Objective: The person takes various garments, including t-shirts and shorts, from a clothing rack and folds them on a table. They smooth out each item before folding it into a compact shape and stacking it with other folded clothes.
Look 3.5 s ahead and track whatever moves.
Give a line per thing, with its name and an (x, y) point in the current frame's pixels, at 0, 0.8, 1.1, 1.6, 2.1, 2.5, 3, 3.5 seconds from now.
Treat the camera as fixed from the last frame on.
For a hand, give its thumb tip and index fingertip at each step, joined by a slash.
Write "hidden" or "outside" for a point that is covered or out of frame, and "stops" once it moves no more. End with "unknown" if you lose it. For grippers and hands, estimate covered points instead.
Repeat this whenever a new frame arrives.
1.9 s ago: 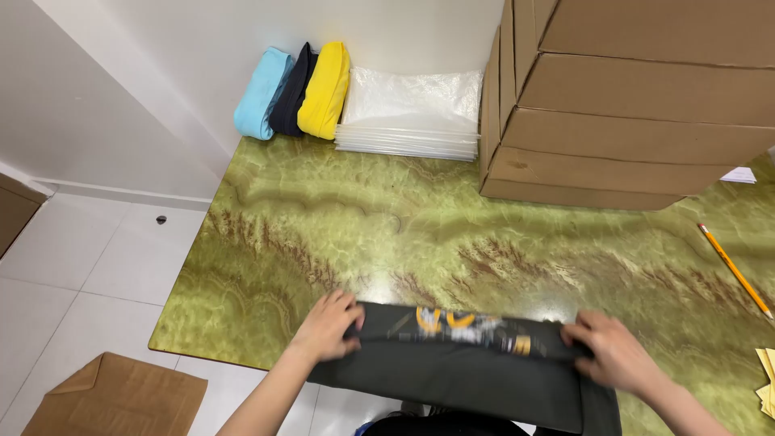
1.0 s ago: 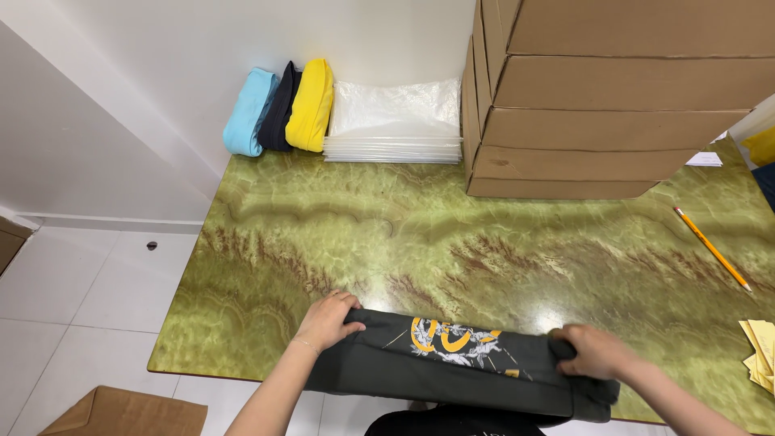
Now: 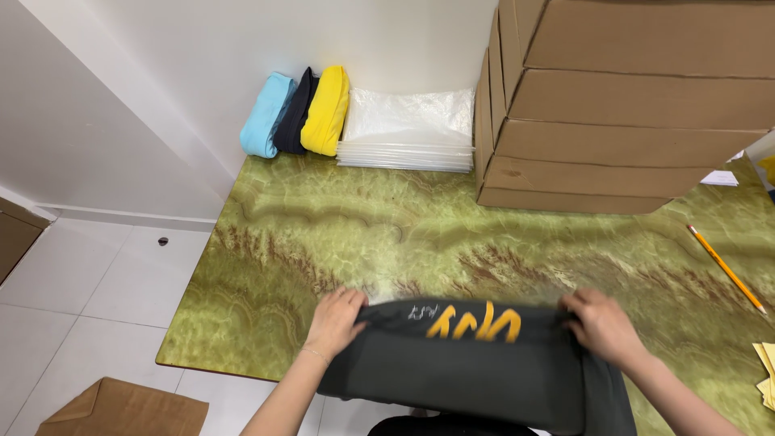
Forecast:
dark gray printed t-shirt: (470, 361) (470, 347) (471, 356) (466, 335) (468, 349) (472, 343) (563, 356) (549, 353)
left hand: (365, 325)/(363, 307) (374, 327)/(369, 307) (376, 372)/(356, 349) (362, 318)/(368, 299) (379, 361)/(367, 328) (395, 355)/(391, 362) (556, 339)/(553, 334) (507, 359)/(483, 345)
right hand: (569, 324)/(565, 309) (555, 319)/(552, 297) (562, 364)/(581, 359) (552, 317)/(554, 298) (560, 376)/(550, 329) (450, 368)/(445, 343) (510, 370)/(485, 364) (598, 336)/(597, 349)

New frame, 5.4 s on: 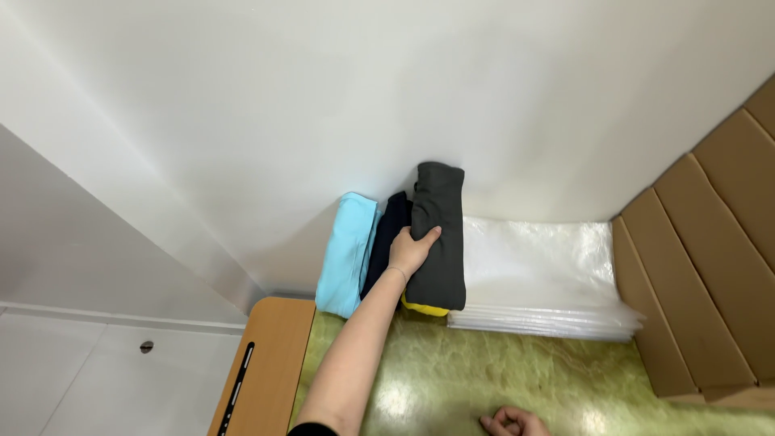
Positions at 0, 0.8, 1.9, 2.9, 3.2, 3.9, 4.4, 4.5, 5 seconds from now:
left hand: (438, 229)/(415, 230) outside/(624, 401) unknown

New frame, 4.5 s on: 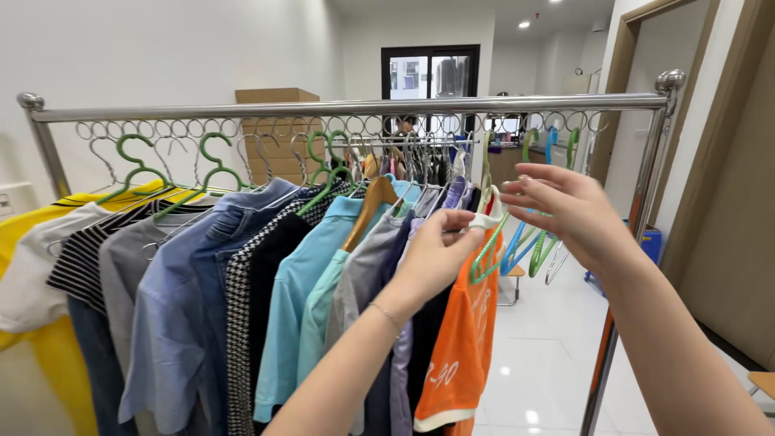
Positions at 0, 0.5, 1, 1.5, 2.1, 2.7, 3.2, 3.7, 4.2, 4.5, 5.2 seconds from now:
orange polo shirt with white collar: (463, 333) (466, 318) (513, 331) (525, 364) (526, 336) (521, 376) outside outside outside outside hidden
pale green plastic hanger: (487, 188) (481, 173) (495, 191) (559, 219) (520, 218) (483, 227) (483, 227) (483, 227) hidden hidden hidden
left hand: (484, 233)/(473, 219) (483, 239)/(450, 223) (530, 265)/(504, 272) (537, 315)/(510, 320) (524, 290)/(494, 316) (507, 316)/(515, 325) outside/(472, 433) outside outside unknown
right hand: (519, 180)/(515, 171) (465, 182)/(469, 175) (491, 200)/(489, 199) (509, 200)/(511, 210) (503, 181)/(517, 185) (518, 361)/(519, 333) (519, 406)/(517, 413) outside outside outside outside

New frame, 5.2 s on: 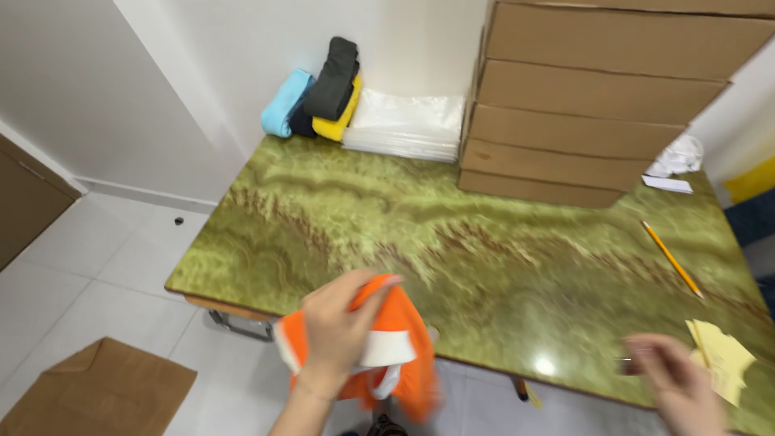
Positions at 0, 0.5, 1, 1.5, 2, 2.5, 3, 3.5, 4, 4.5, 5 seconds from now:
orange polo shirt with white collar: (381, 345) (335, 188) (358, 228) (372, 294) (429, 340) (438, 334) (429, 275) (430, 287) (432, 298) (430, 281) (428, 268)
left hand: (388, 283)/(375, 282) (347, 70)/(340, 85) (329, 82)/(318, 101) (352, 197)/(338, 207) (371, 237)/(357, 249) (289, 271)/(293, 269) (337, 173)/(313, 191) (353, 206)/(341, 218) (303, 208)/(298, 213) (403, 211)/(397, 221) (386, 222)/(387, 218)
right hand: (642, 351)/(630, 348) (368, 305)/(370, 281) (365, 307)/(367, 275) (446, 353)/(447, 353) (573, 396)/(569, 384) (609, 345)/(609, 339) (553, 223)/(553, 227) (501, 231)/(513, 246) (577, 270)/(592, 272) (474, 215)/(480, 222) (481, 247)/(489, 239)

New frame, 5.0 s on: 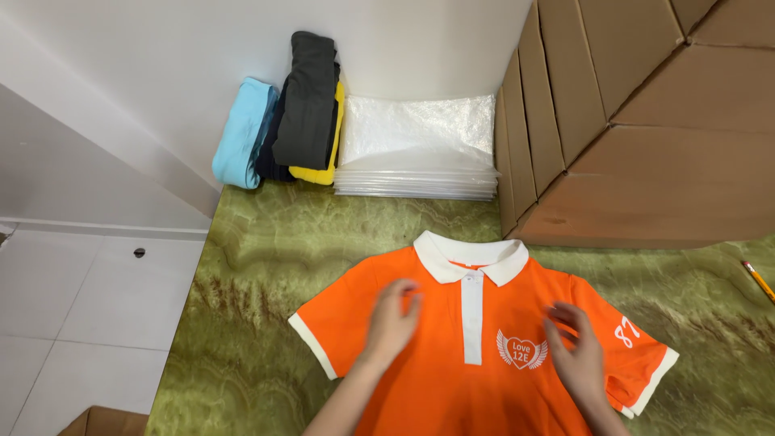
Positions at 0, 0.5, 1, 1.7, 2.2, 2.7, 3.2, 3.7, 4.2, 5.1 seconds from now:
orange polo shirt with white collar: (478, 351) (476, 377) (481, 377) (474, 351) (477, 372) (479, 396) (475, 424) (474, 411) (473, 401) (477, 418)
left hand: (414, 297)/(414, 289) (340, 334)/(320, 346) (349, 323)/(335, 313) (394, 284)/(373, 274) (373, 309)/(382, 320) (401, 351)/(400, 318) (376, 408)/(382, 392) (387, 362)/(390, 346) (381, 393)/(380, 372) (390, 402)/(374, 382)
right hand: (549, 322)/(556, 307) (612, 357)/(638, 385) (640, 355)/(643, 353) (564, 304)/(583, 295) (587, 346)/(578, 345) (557, 361)/(545, 331) outside/(552, 413) (552, 379)/(550, 351) (546, 408)/(550, 380) (558, 407)/(566, 380)

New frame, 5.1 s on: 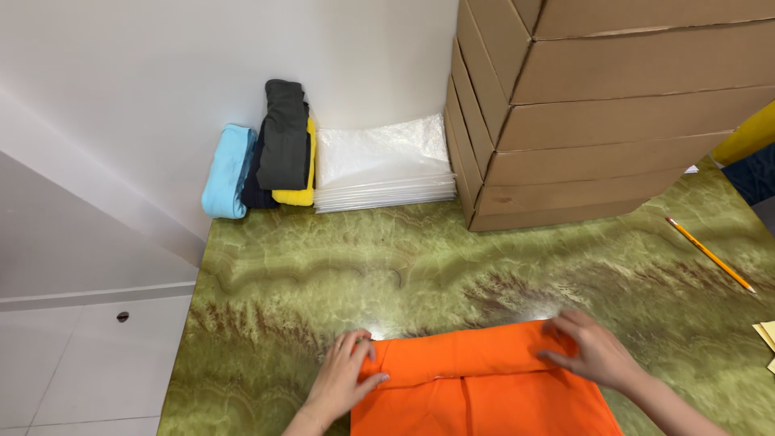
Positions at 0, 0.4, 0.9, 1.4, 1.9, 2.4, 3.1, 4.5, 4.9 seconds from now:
orange polo shirt with white collar: (470, 378) (467, 363) (460, 346) (466, 322) (471, 333) (524, 319) (471, 310) (251, 134) (230, 129)
left hand: (389, 379)/(372, 363) (382, 350)/(380, 324) (391, 340)/(377, 318) (395, 373)/(389, 348) (424, 370)/(408, 372) (529, 304)/(530, 289) (484, 325)/(472, 325) (261, 141)/(246, 127) (264, 178)/(263, 167)
right hand: (540, 358)/(543, 333) (527, 323)/(525, 309) (531, 332)/(520, 297) (531, 326)/(518, 297) (466, 339)/(464, 320) (505, 333)/(493, 333) (485, 318)/(484, 328) (283, 167)/(285, 144) (319, 171)/(321, 151)

